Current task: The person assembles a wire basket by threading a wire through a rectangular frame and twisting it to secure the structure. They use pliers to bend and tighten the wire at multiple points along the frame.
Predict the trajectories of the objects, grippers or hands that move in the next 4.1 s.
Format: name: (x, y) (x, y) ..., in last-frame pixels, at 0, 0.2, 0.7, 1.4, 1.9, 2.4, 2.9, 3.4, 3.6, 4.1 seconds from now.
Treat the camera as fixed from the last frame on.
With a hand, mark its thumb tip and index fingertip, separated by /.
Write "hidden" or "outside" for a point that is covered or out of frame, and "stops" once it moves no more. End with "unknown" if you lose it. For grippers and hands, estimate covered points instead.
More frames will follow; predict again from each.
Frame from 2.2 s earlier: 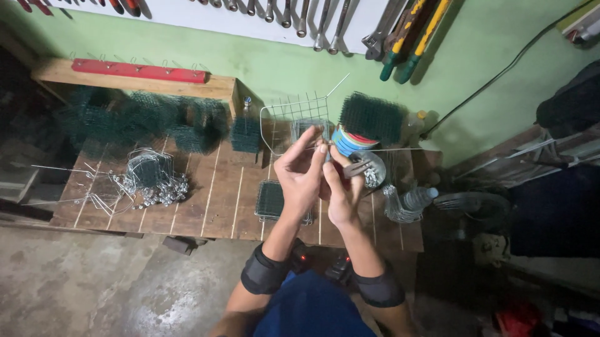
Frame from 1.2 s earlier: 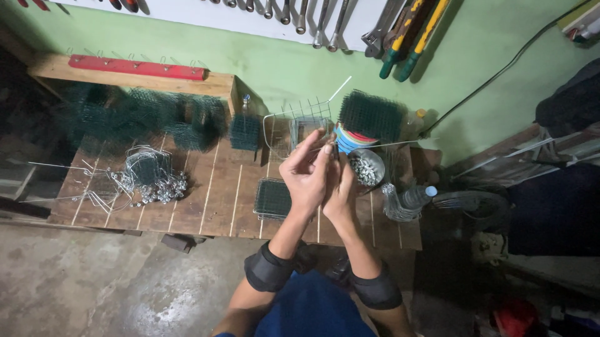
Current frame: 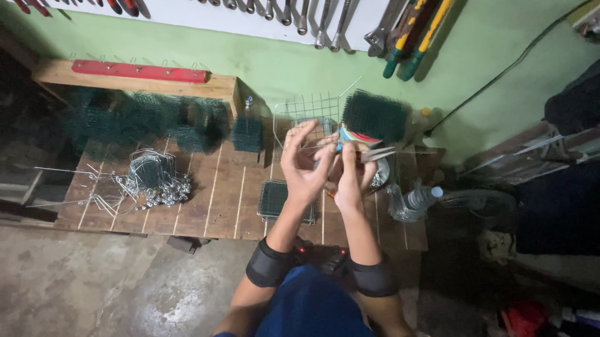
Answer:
bent wire frame with mesh panel: (307, 122) (322, 109) (296, 99) (273, 93) (268, 98) (260, 100) (262, 112) (261, 114) (260, 116) (252, 108)
red-handled needle-nose pliers: (367, 156) (378, 146) (347, 136) (297, 128) (276, 142) (267, 144) (267, 145) (275, 141) (277, 142) (260, 144)
left hand: (330, 147)/(316, 120) (310, 145)/(301, 115) (276, 125)/(275, 110) (263, 130)/(262, 106) (256, 130)/(256, 109) (248, 133)/(248, 112) (245, 138)/(248, 120) (246, 150)/(251, 126) (243, 151)/(249, 127) (240, 143)/(242, 120)
right hand: (346, 147)/(345, 142) (360, 134)/(357, 139) (334, 124)/(335, 128) (298, 138)/(289, 146) (273, 143)/(273, 154) (262, 144)/(263, 147) (267, 148)/(261, 163) (259, 144)/(277, 133) (262, 145)/(279, 127) (246, 145)/(257, 131)

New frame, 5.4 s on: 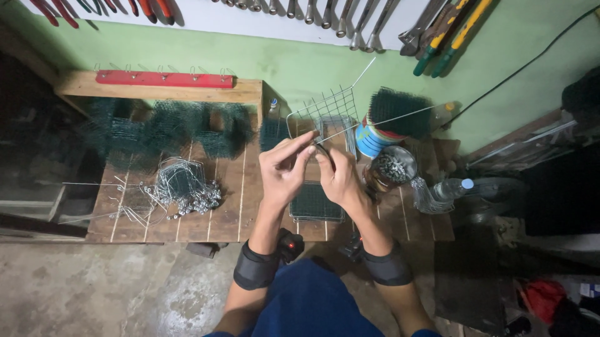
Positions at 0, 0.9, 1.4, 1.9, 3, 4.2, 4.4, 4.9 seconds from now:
bent wire frame with mesh panel: (323, 119) (330, 116) (357, 121) (365, 119) (393, 125) (392, 139) (402, 144) (417, 153)
red-handled needle-nose pliers: (325, 154) (389, 144) (406, 153) (412, 156) (401, 154) (393, 162) (406, 167) (420, 173)
left hand: (311, 147)/(311, 131) (320, 141)/(318, 125) (363, 151)/(359, 124) (371, 146)/(364, 124) (400, 148)/(398, 130) (395, 160)/(397, 144) (402, 170)/(405, 150) (412, 178)/(415, 159)
right hand: (318, 153)/(318, 152) (368, 137)/(360, 133) (390, 143)/(388, 146) (397, 147)/(397, 146) (403, 157)/(389, 159) (397, 162)/(383, 167) (402, 164)/(400, 159) (421, 180)/(413, 165)

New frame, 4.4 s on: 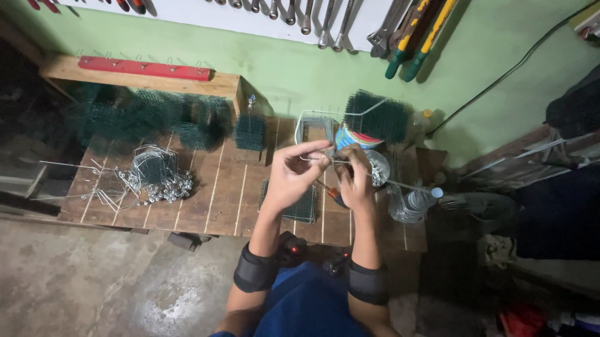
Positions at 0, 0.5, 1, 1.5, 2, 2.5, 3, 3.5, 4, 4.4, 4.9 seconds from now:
bent wire frame with mesh panel: (325, 138) (340, 148) (337, 141) (341, 141) (344, 141) (342, 140) (330, 134) (339, 143) (336, 143) (334, 146) (326, 143)
red-handled needle-nose pliers: (341, 164) (349, 169) (350, 170) (352, 169) (372, 174) (369, 173) (350, 163) (349, 170) (348, 169) (348, 164) (340, 163)
left hand: (324, 163)/(329, 144) (333, 172)/(339, 153) (338, 167)/(340, 146) (341, 166)/(345, 146) (345, 164)/(348, 147) (342, 164)/(345, 145) (334, 160)/(333, 137) (337, 164)/(337, 147) (337, 164)/(337, 149) (336, 161)/(335, 149) (325, 157)/(327, 145)
right hand: (336, 160)/(337, 156) (345, 175)/(348, 162) (348, 172)/(344, 163) (353, 170)/(345, 161) (353, 167)/(353, 158) (351, 163)/(352, 158) (348, 168)/(341, 167) (345, 169)/(337, 162) (346, 171)/(335, 159) (347, 166)/(331, 166) (340, 166)/(320, 168)

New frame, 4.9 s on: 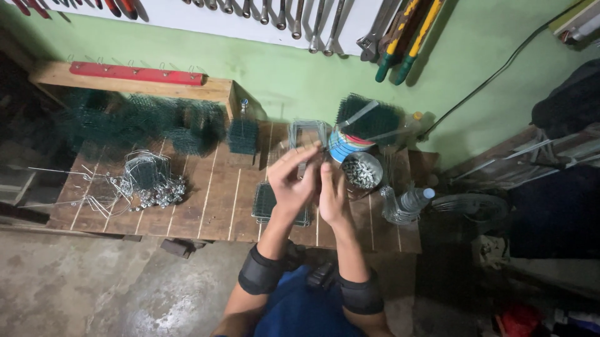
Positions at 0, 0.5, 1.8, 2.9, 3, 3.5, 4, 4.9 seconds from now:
bent wire frame with mesh panel: (314, 144) (320, 145) (318, 144) (305, 134) (304, 134) (296, 141) (296, 146) (263, 131)
red-handled needle-nose pliers: (329, 164) (336, 169) (337, 167) (364, 157) (356, 158) (356, 153) (335, 142) (308, 143)
left hand: (314, 158)/(316, 146) (312, 165)/(314, 142) (318, 164)/(317, 142) (315, 155)/(310, 142) (315, 156)/(311, 143) (280, 139)/(270, 116) (274, 139)/(275, 124) (249, 139)/(247, 125)
right hand: (329, 166)/(310, 169) (321, 169)/(332, 155) (325, 170)/(335, 160) (347, 151)/(339, 150) (339, 153)/(333, 150) (335, 150)/(335, 153) (318, 138)/(315, 135) (299, 135)/(288, 135)

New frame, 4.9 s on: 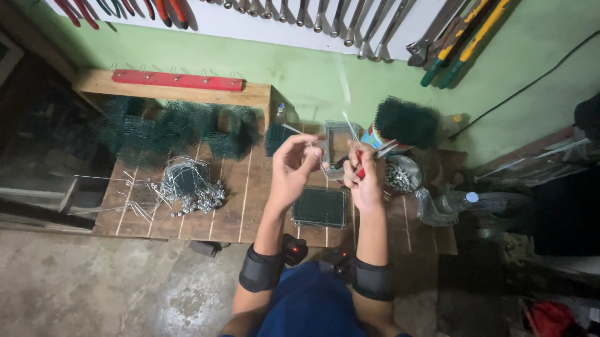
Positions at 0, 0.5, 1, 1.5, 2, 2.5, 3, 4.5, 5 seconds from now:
bent wire frame with mesh panel: (330, 145) (323, 132) (325, 132) (323, 129) (309, 131) (310, 119) (317, 123) (322, 152) (316, 138)
red-handled needle-nose pliers: (374, 157) (352, 161) (353, 164) (350, 162) (342, 157) (321, 154) (320, 156) (330, 167) (323, 166)
left hand: (317, 153)/(316, 140) (313, 160)/(306, 130) (314, 162)/(307, 132) (307, 153)/(280, 115) (298, 154)/(303, 133) (303, 144)/(300, 121) (307, 148)/(305, 125) (306, 172)/(314, 145) (307, 164)/(305, 134)
right hand: (366, 150)/(350, 148) (333, 154)/(330, 159) (335, 156)/(334, 164) (333, 152)/(329, 161) (327, 151)/(323, 157) (314, 157)/(313, 150) (319, 156)/(314, 156) (314, 174)/(323, 160) (314, 166)/(315, 159)

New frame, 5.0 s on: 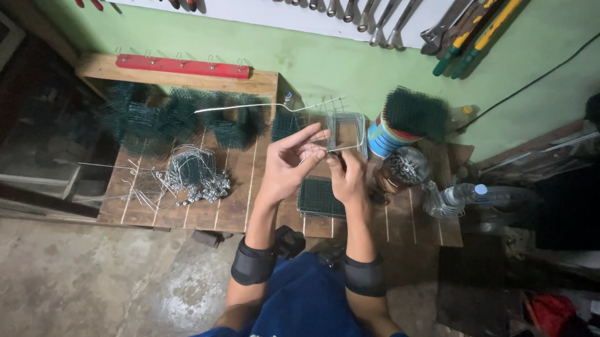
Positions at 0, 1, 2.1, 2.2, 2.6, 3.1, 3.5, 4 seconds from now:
bent wire frame with mesh panel: (330, 127) (330, 128) (332, 132) (334, 131) (348, 132) (401, 128) (410, 139) (428, 147)
red-handled needle-nose pliers: (337, 156) (345, 160) (343, 159) (345, 157) (385, 160) (431, 151) (438, 162) (457, 171)
left hand: (321, 154)/(318, 124) (317, 152)/(311, 116) (322, 156)/(319, 119) (325, 154)/(323, 119) (347, 154)/(346, 123) (383, 159)/(388, 131) (397, 169)/(398, 145) (408, 167)/(409, 151)
right hand: (328, 157)/(328, 149) (327, 160)/(335, 142) (328, 160)/(340, 160) (329, 160)/(341, 159) (367, 163)/(366, 159) (415, 142)/(408, 151) (423, 154)/(417, 160) (443, 162)/(439, 175)

